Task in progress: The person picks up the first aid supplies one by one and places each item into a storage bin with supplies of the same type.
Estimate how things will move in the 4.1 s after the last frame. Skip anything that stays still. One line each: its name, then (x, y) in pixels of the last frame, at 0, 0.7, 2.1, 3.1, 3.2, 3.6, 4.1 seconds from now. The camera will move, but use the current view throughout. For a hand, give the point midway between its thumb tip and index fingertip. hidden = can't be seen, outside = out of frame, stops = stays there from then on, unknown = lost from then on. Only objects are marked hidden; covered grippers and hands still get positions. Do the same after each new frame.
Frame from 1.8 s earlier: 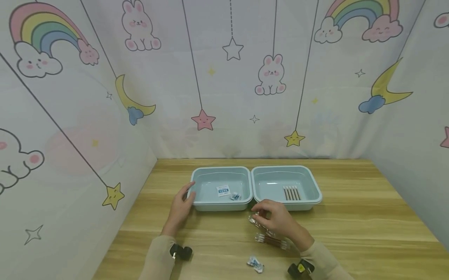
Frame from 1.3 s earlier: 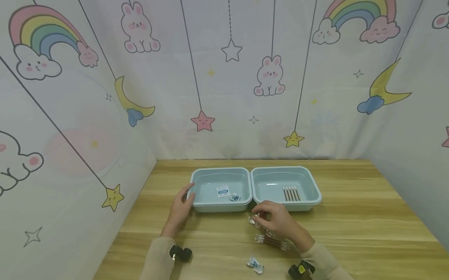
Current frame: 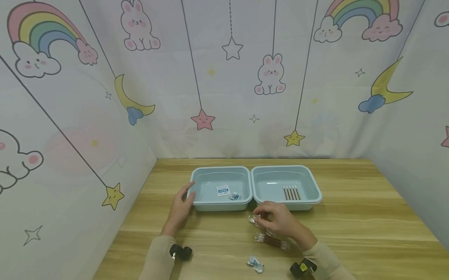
right hand: (250, 216) (251, 217) (251, 224) (248, 230) (248, 231) stops

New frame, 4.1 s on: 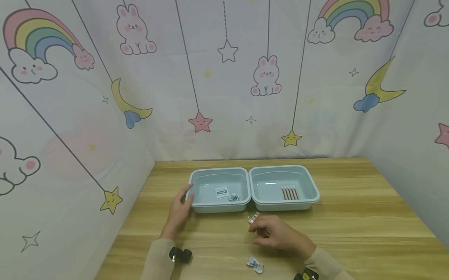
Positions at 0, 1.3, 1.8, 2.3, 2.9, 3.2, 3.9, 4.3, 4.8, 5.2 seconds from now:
right hand: (247, 235) (248, 240) (248, 242) (247, 244) (247, 249) (248, 250) (249, 252) stops

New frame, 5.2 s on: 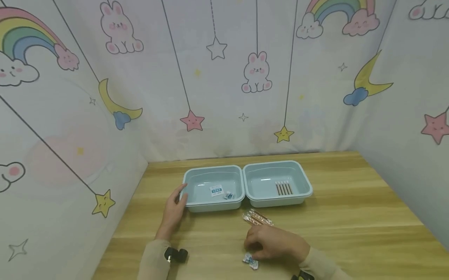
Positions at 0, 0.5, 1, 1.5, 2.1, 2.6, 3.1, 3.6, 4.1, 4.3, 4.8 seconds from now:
right hand: (245, 251) (245, 252) (245, 256) (246, 259) (245, 260) (244, 259) (243, 262) (245, 261) (248, 258) (248, 256) (248, 251)

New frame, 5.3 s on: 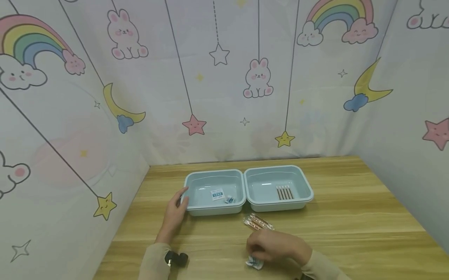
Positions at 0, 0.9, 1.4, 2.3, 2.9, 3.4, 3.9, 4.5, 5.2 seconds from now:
crumpled blue and white wipe packet: (255, 263) (250, 243) (250, 240) (245, 221) (244, 214) (242, 208) (240, 204) (238, 201) (238, 199)
right hand: (248, 252) (244, 235) (244, 231) (242, 214) (241, 207) (239, 202) (237, 197) (236, 195) (235, 193)

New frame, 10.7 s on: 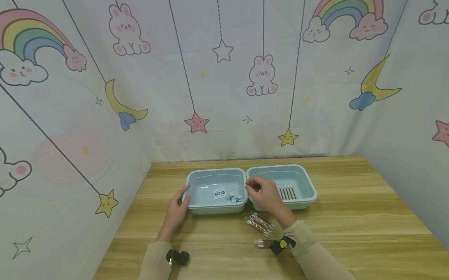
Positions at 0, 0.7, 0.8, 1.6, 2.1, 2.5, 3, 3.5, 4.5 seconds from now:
right hand: (242, 185) (249, 184) (251, 184) (268, 176) (277, 171) (285, 170) (291, 169) (294, 170) (297, 172)

